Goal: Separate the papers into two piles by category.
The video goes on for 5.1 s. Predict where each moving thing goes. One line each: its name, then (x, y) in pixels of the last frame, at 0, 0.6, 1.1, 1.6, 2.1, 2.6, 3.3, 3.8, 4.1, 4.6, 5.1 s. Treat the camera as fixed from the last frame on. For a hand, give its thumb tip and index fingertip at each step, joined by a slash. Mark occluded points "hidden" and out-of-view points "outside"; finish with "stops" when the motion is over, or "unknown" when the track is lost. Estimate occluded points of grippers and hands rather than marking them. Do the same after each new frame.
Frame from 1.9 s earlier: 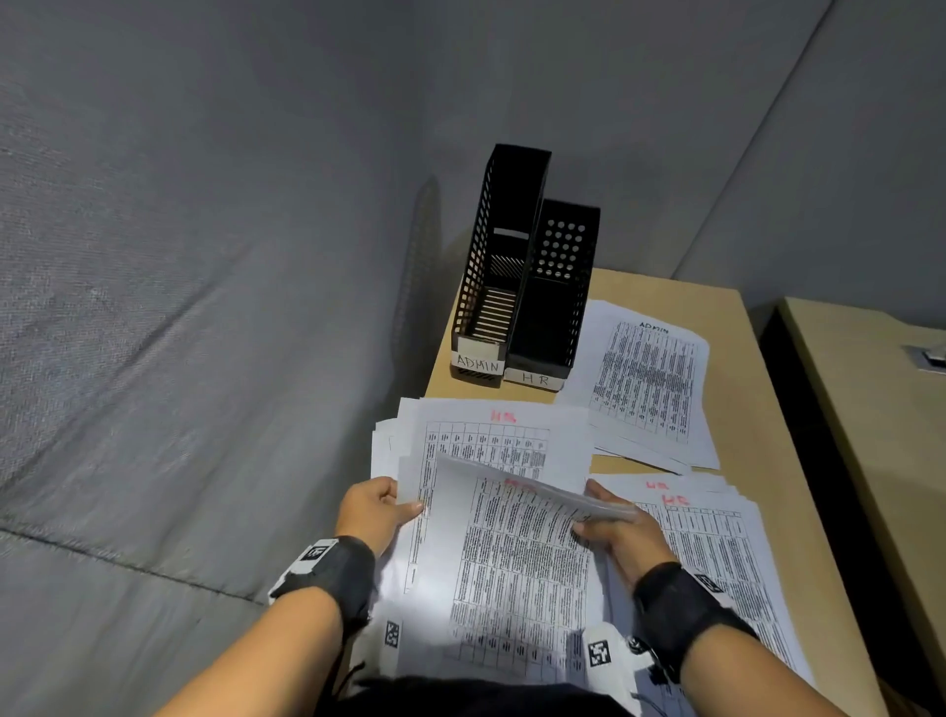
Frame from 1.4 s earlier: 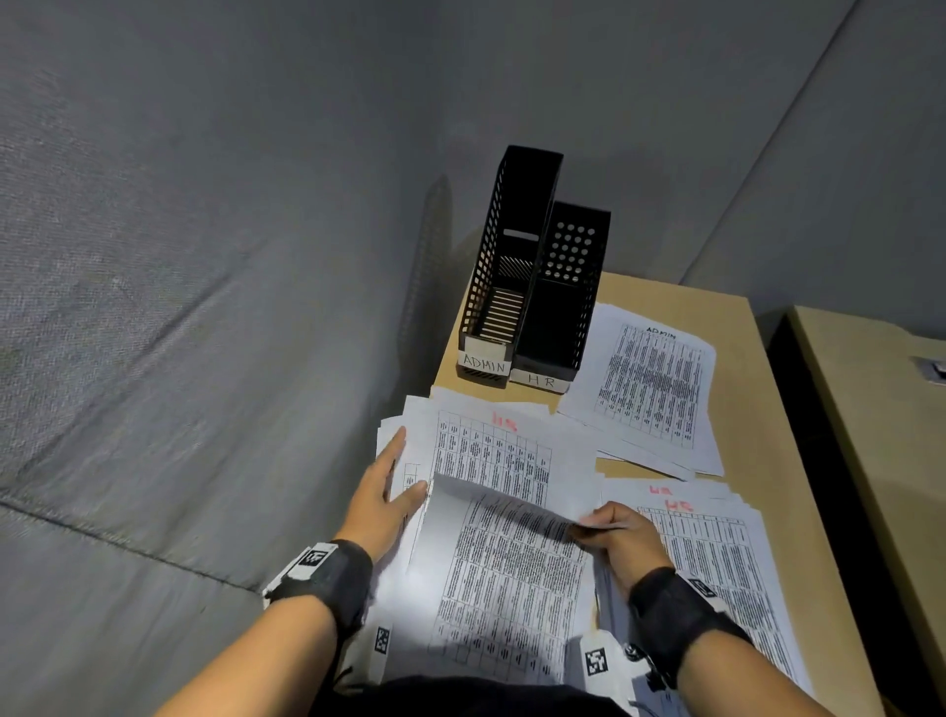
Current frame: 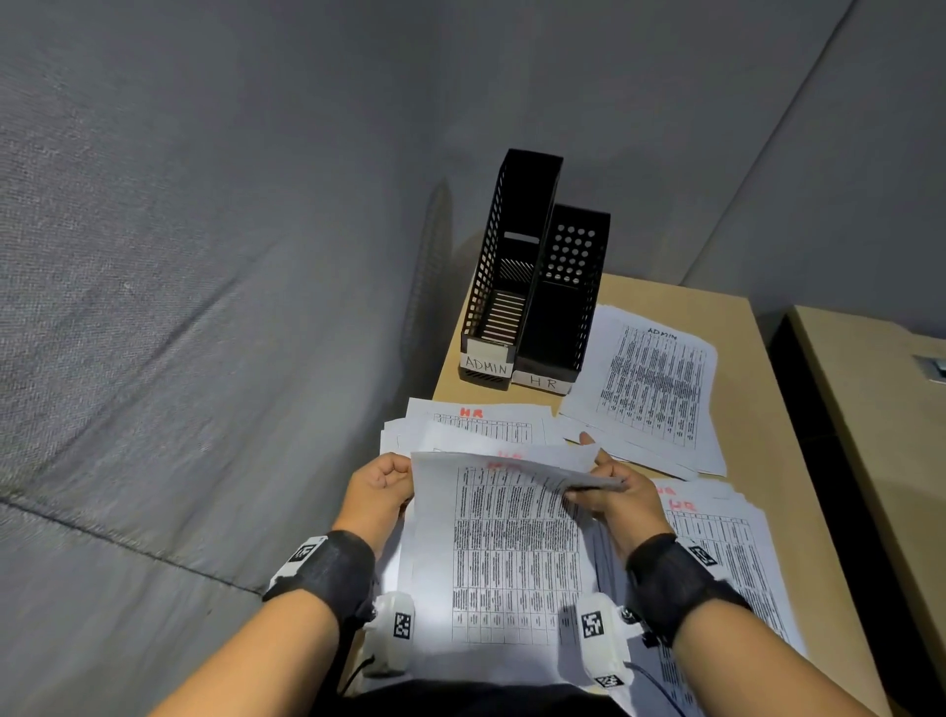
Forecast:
bunch of printed sheets marked HR in red: (500, 559) (504, 568) (503, 566) (499, 564) (498, 568) (498, 573) (507, 580) (531, 549) (661, 575) (698, 594) (698, 576)
bunch of printed sheets marked ADMIN: hidden hidden hidden hidden hidden hidden (466, 488) (466, 488) (466, 488) (483, 569) (483, 578)
left hand: (422, 487)/(422, 480) (415, 490)/(424, 438) (419, 505)/(426, 503) (410, 513)/(413, 505) (404, 479)/(427, 483) (429, 515)/(433, 477) (413, 462)/(412, 528) (421, 525)/(405, 477) (422, 528)/(412, 495) (384, 547)/(403, 540) (427, 553)/(431, 552)
right hand: (569, 504)/(590, 491) (577, 521)/(590, 509) (575, 536)/(587, 518) (568, 523)/(581, 517) (578, 538)/(580, 529) (573, 552)/(571, 537) (574, 561)/(573, 506) (594, 518)/(599, 498) (717, 531)/(723, 528) (627, 547)/(642, 483) (566, 555)/(589, 499)

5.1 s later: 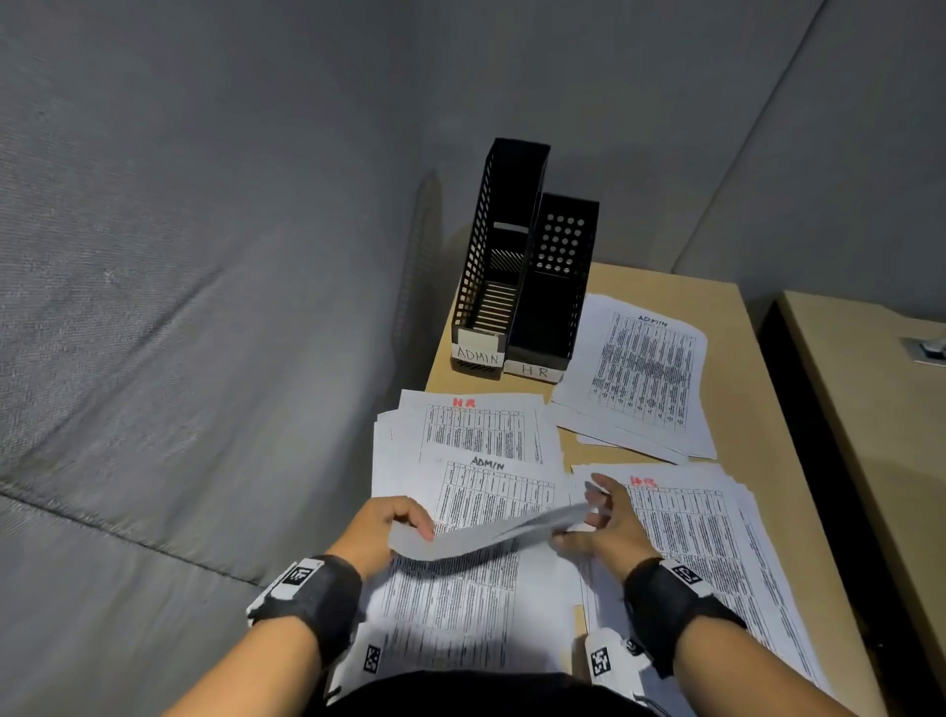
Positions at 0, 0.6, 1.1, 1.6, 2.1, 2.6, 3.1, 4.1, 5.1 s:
bunch of printed sheets marked ADMIN: (476, 562) (484, 560) (477, 561) (483, 565) (483, 552) (656, 408) (631, 366) (624, 375) (624, 375)
printed sheet marked HR in red: (476, 432) (476, 432) (476, 432) (476, 432) (476, 432) (476, 432) (495, 465) (505, 514) (684, 575)
bunch of printed sheets marked ADMIN: hidden hidden hidden hidden hidden hidden hidden (457, 412) (484, 496)
left hand: (421, 540)/(425, 539) (422, 502)/(423, 498) (421, 503)/(407, 479) (416, 525)/(434, 505) (432, 495)/(431, 477) (437, 510)/(397, 472) (416, 504)/(383, 460) (424, 510)/(426, 503) (427, 511)/(401, 497)
right hand: (558, 538)/(580, 484) (577, 563)/(572, 546) (560, 535)/(568, 524) (562, 552)/(568, 498) (550, 590)/(547, 566) (715, 444)/(718, 437) (680, 376)/(706, 390) (560, 489)/(594, 470) (717, 539)/(731, 511)

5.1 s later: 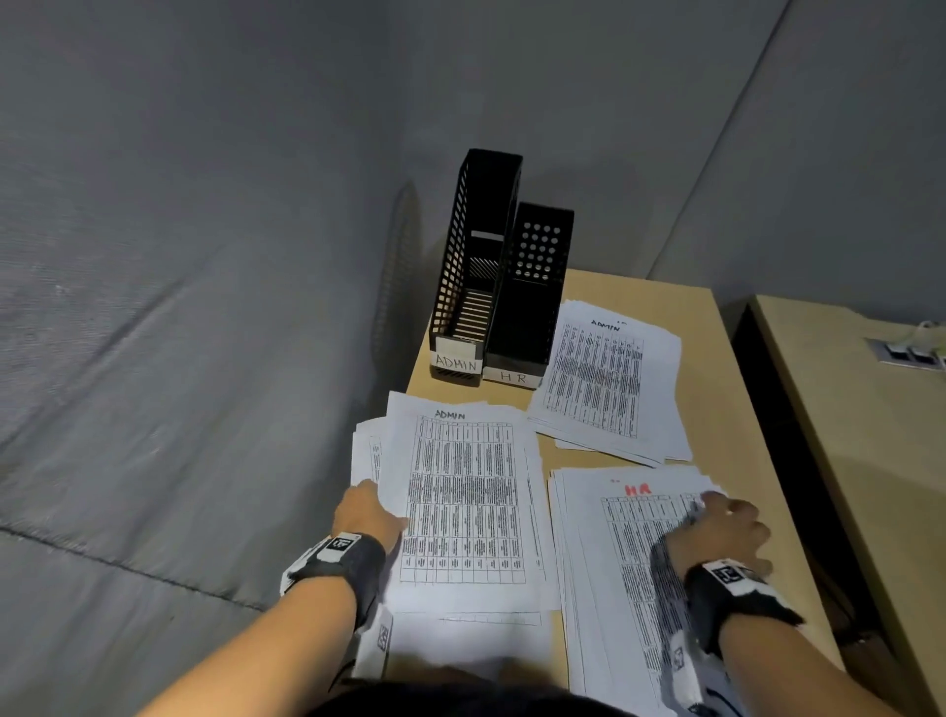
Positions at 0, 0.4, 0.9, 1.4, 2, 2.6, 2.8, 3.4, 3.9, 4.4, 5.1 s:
printed sheet marked HR in red: (658, 577) (671, 546) stops
bunch of printed sheets marked ADMIN: (463, 503) (464, 521) (475, 552) (475, 556) (471, 552) (477, 562) (476, 562) (473, 561) (469, 560) (466, 560) (464, 568)
left hand: (405, 520)/(380, 506) (390, 536)/(385, 519) (392, 477)/(400, 495) (397, 487)/(399, 488) (397, 490)/(380, 481) (403, 482)/(393, 490) (403, 487)/(391, 489) (389, 486)/(397, 492) (395, 505)/(388, 488) (400, 501)/(383, 474) (388, 480)/(385, 458)
right hand: (691, 540)/(705, 512) (535, 488)/(548, 479) (547, 522)/(547, 490) (543, 537)/(552, 511) (554, 518)/(570, 506) (552, 513)/(561, 494) (553, 514)/(571, 508) (548, 538)/(570, 519) (535, 538)/(545, 521) (538, 536)/(553, 519) (533, 536)/(538, 525)

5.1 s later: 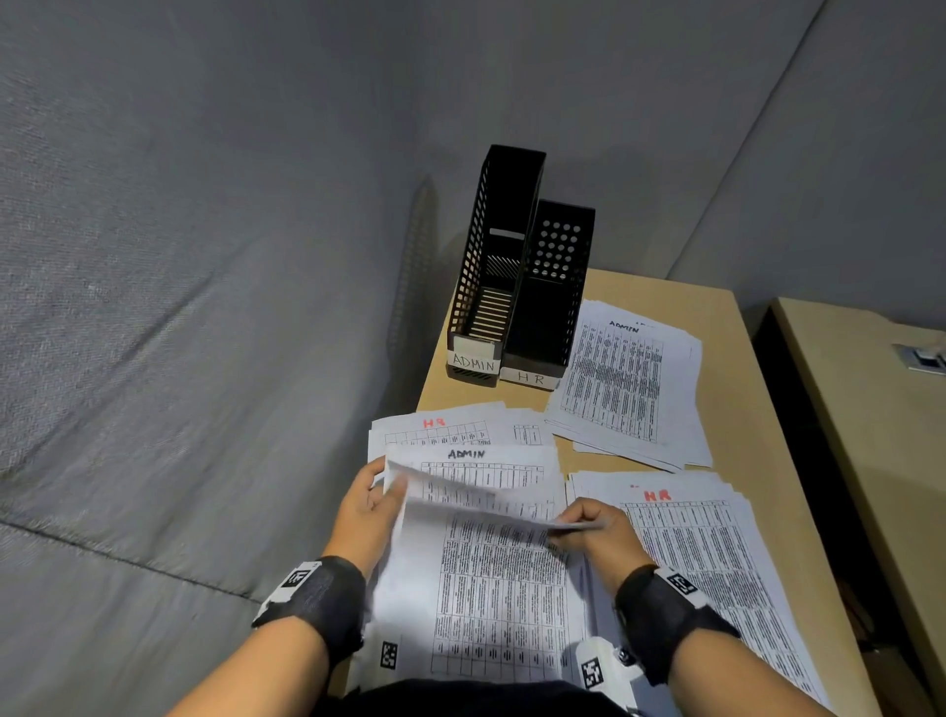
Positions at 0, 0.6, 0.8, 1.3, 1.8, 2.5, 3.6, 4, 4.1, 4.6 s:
bunch of printed sheets marked ADMIN: (485, 574) (492, 573) (493, 568) (489, 572) (493, 551) (666, 369) (635, 365) stops
bunch of printed sheets marked HR in red: (440, 430) (440, 430) (440, 430) (440, 430) (440, 430) (440, 430) (500, 529) (500, 568) (501, 567) (494, 558)
left hand: (407, 481)/(403, 459) (403, 506)/(399, 501) (407, 492)/(408, 488) (404, 512)/(407, 499) (440, 517)/(431, 483) (435, 530)/(388, 483) (383, 534)/(397, 516) (450, 518)/(413, 481) (442, 516)/(421, 488) (409, 510)/(391, 495)
right hand: (553, 542)/(559, 531) (553, 544)/(566, 523) (550, 547)/(559, 497) (552, 562)/(550, 506) (537, 582)/(546, 511) (682, 431)/(712, 431) (534, 522)/(541, 501) (592, 510)/(593, 497) (590, 528)/(592, 510) (564, 531)/(568, 499)

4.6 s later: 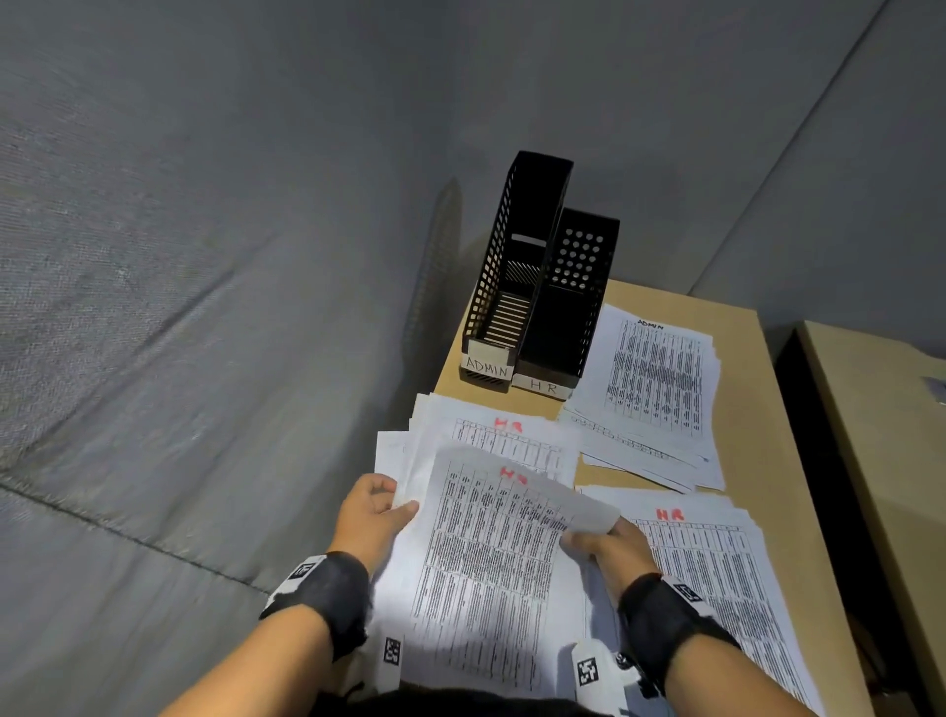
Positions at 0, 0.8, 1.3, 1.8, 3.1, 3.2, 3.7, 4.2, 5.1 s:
bunch of printed sheets marked HR in red: (495, 569) (490, 567) (486, 570) (493, 568) (497, 573) (497, 581) (494, 567) (481, 566) (631, 568)
left hand: (413, 511)/(396, 494) (430, 489)/(422, 500) (401, 486)/(404, 494) (397, 539)/(421, 530) (417, 530)/(419, 518) (417, 529)/(416, 524) (407, 484)/(393, 487) (404, 476)/(409, 479) (440, 533)/(405, 483)
right hand: (568, 545)/(574, 513) (565, 546)/(577, 515) (574, 555)/(597, 540) (560, 563)/(573, 503) (567, 556)/(575, 512) (569, 559)/(569, 523) (567, 563)/(580, 541) (568, 572)/(569, 546) (703, 532)/(695, 513)

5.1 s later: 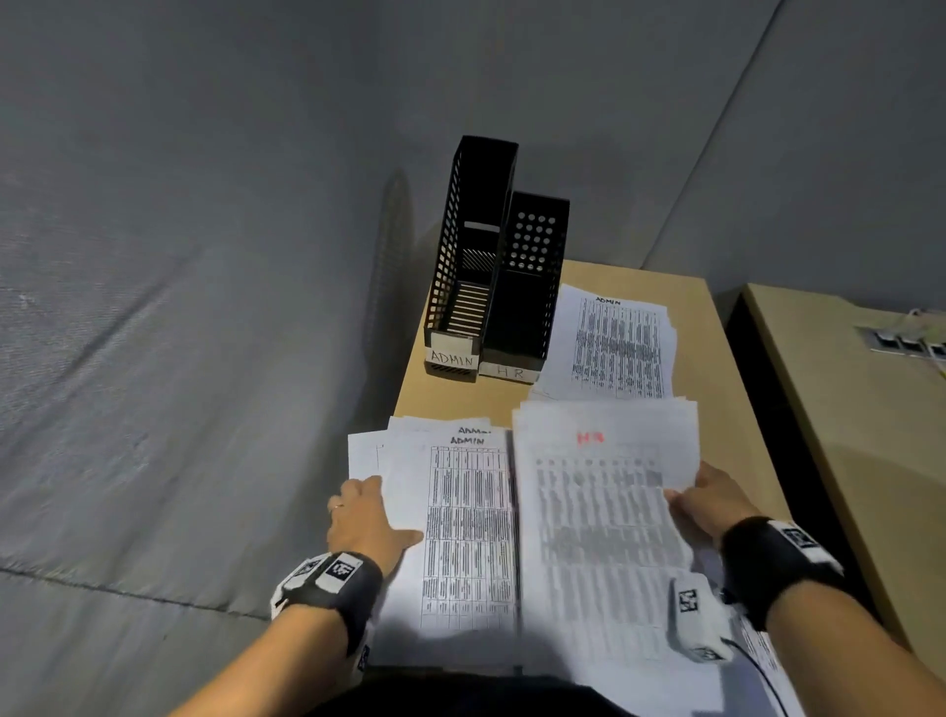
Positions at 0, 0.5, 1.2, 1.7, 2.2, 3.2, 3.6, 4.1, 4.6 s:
bunch of printed sheets marked HR in red: (609, 540) (647, 581) (677, 558) stops
bunch of printed sheets marked ADMIN: (451, 532) (458, 529) (474, 545) (477, 553) (478, 558) (485, 568) (481, 571) (469, 570) (481, 560)
left hand: (421, 530)/(380, 484) (369, 518)/(375, 514) (382, 500)/(381, 510) (390, 512)/(387, 520) (385, 507)/(382, 509) (375, 527)/(380, 482) (366, 521)/(377, 503) (355, 524)/(371, 522) (383, 521)/(363, 508)
right hand: (672, 495)/(664, 479) (674, 507)/(688, 486) (541, 526)/(542, 483) (562, 537)/(567, 526) (556, 540)/(557, 525) (556, 558)/(558, 533) (542, 558)/(536, 534) (534, 557)/(538, 538) (542, 537)/(543, 520)

